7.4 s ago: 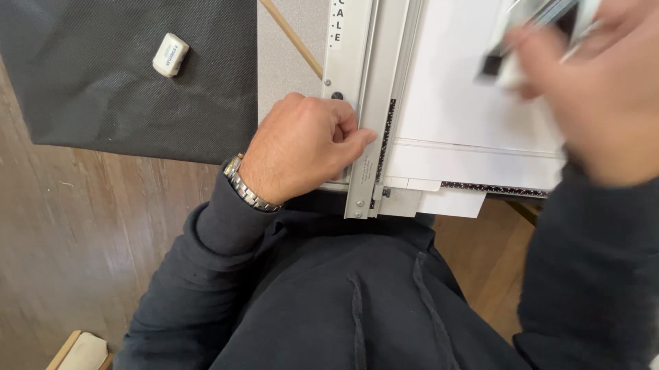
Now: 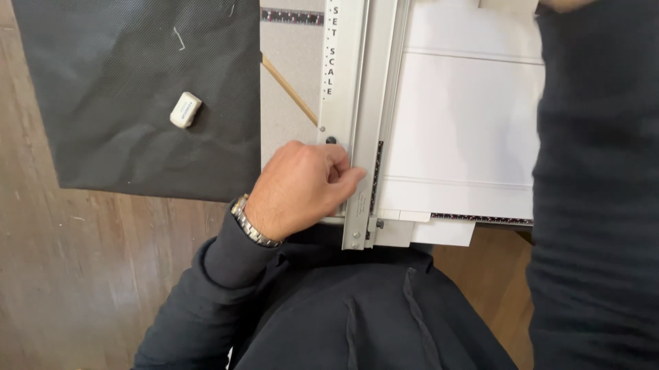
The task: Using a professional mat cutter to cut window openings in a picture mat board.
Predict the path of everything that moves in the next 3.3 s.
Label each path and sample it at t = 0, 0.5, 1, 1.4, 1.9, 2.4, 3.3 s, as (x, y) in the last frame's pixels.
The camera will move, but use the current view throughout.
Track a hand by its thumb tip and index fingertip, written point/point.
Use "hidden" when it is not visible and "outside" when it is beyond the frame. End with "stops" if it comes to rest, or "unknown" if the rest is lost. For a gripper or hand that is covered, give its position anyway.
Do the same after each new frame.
silver and black Logan cutter head: hidden (422, 126) (418, 133) (413, 158) (402, 157) (401, 165) (406, 168)
left hand: (361, 174)/(340, 184) (362, 172)/(340, 180) (360, 173)/(339, 182) (361, 171)/(340, 181) (391, 214)/(386, 123) (386, 230)/(401, 133) (379, 232)/(388, 124)

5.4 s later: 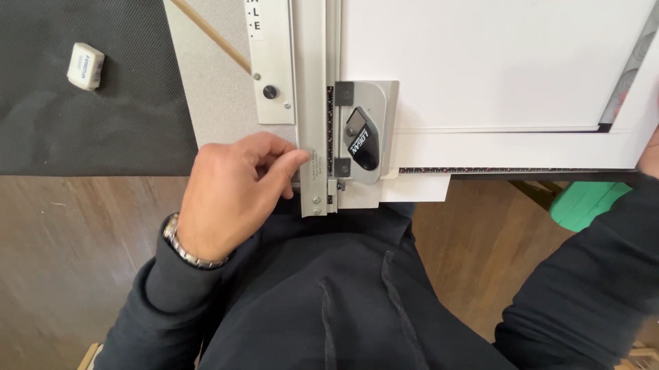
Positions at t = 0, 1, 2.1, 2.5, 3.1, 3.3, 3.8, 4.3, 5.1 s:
silver and black Logan cutter head: (366, 132) (366, 132) (366, 132) (366, 132) (366, 132) (366, 132) (366, 132) (366, 132) (356, 88)
white mat board with marked window: (484, 64) (479, 62) hidden hidden (460, 66) (456, 66) (455, 66) (456, 61) (477, 22)
hinged aluminum guide rail with scale: (307, 57) (300, 61) (296, 65) (293, 64) (289, 63) (289, 64) (292, 63) (294, 62) (303, 65)
left hand: (298, 152)/(291, 148) (303, 155)/(294, 168) (301, 159)/(289, 171) (296, 161)/(286, 170) (293, 159)/(283, 167) (294, 161)/(284, 170) (295, 160)/(286, 169) (296, 161)/(287, 170) (307, 170)/(283, 180)
right hand: outside/(644, 104) (640, 92)/(610, 94) unknown

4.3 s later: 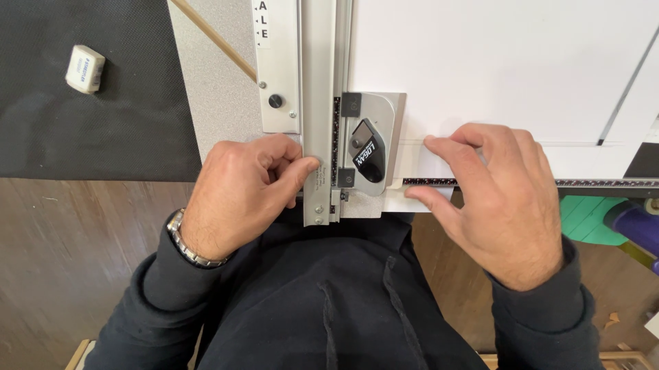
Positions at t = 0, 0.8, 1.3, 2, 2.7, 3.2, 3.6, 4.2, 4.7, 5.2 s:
silver and black Logan cutter head: (372, 142) (382, 99) (386, 65) (394, 39) (396, 32) (400, 30) (397, 26) (407, 30) (390, 154) (386, 175)
white mat board with marked window: (489, 72) (496, 97) stops
hinged aluminum guide rail with scale: (317, 64) (332, 84) stops
left hand: (313, 164)/(303, 172) (323, 173)/(298, 183) (321, 195)/(297, 203) (319, 219)/(292, 226) (318, 228)/(296, 236) (322, 225)/(298, 232) (323, 220)/(296, 227) (335, 197)/(310, 203) (336, 190)/(311, 197) (335, 185)/(309, 197)
right hand: (414, 193)/(434, 142) (380, 164)/(402, 149) (381, 136)/(407, 125) (387, 116)/(410, 108) (389, 109)/(411, 105) (390, 107)/(413, 101) (391, 103)/(418, 107) (407, 49)/outside (386, 165)/(423, 98) (387, 186)/(415, 123)

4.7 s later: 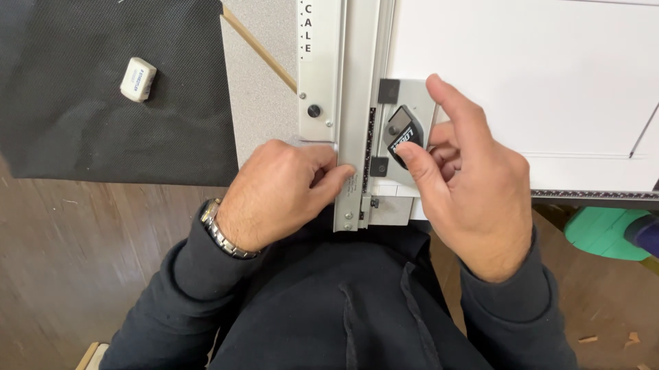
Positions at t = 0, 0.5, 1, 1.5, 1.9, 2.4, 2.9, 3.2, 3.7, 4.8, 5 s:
silver and black Logan cutter head: (406, 132) (401, 153) (398, 150) (395, 153) (392, 154) (388, 154) (395, 153) (395, 154) (394, 159) (395, 157) (398, 121)
left hand: (350, 172)/(324, 179) (349, 167)/(322, 179) (336, 133)/(321, 90) (322, 107)/(338, 65) (325, 107)/(334, 64) (325, 108)/(336, 65) (323, 103)/(335, 62) (323, 107)/(334, 66) (322, 112)/(335, 73) (316, 124)/(336, 73) (315, 123)/(335, 75)
right hand: (401, 145)/(438, 78) (401, 166)/(429, 104) (402, 178)/(424, 101) (400, 182)/(423, 107) (395, 181)/(420, 109) (391, 183)/(412, 109) (392, 186)/(421, 113) (392, 189)/(427, 114) (387, 196)/(428, 123) (379, 184)/(430, 106) (382, 153)/(440, 68)

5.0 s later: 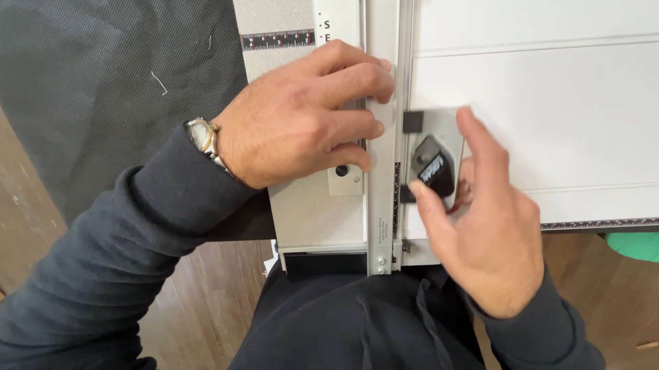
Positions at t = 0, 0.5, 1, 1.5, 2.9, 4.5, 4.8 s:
silver and black Logan cutter head: (432, 161) (435, 84) (434, 64) (434, 56) (447, 49) outside outside
hinged aluminum guide rail with scale: (381, 123) (381, 123) (381, 123) (381, 123) (381, 123) (387, 119) (383, 137)
left hand: (353, 170)/(370, 127) (354, 173)/(365, 134) (354, 175)/(362, 138) (353, 178)/(356, 140) (360, 175)/(361, 146) (391, 231)/(356, 197) (367, 235)/(337, 215)
right hand: (418, 191)/(472, 111) (438, 117)/(492, 27) (446, 107)/(484, 5) (440, 111)/(491, 6) (446, 79)/outside outside outside

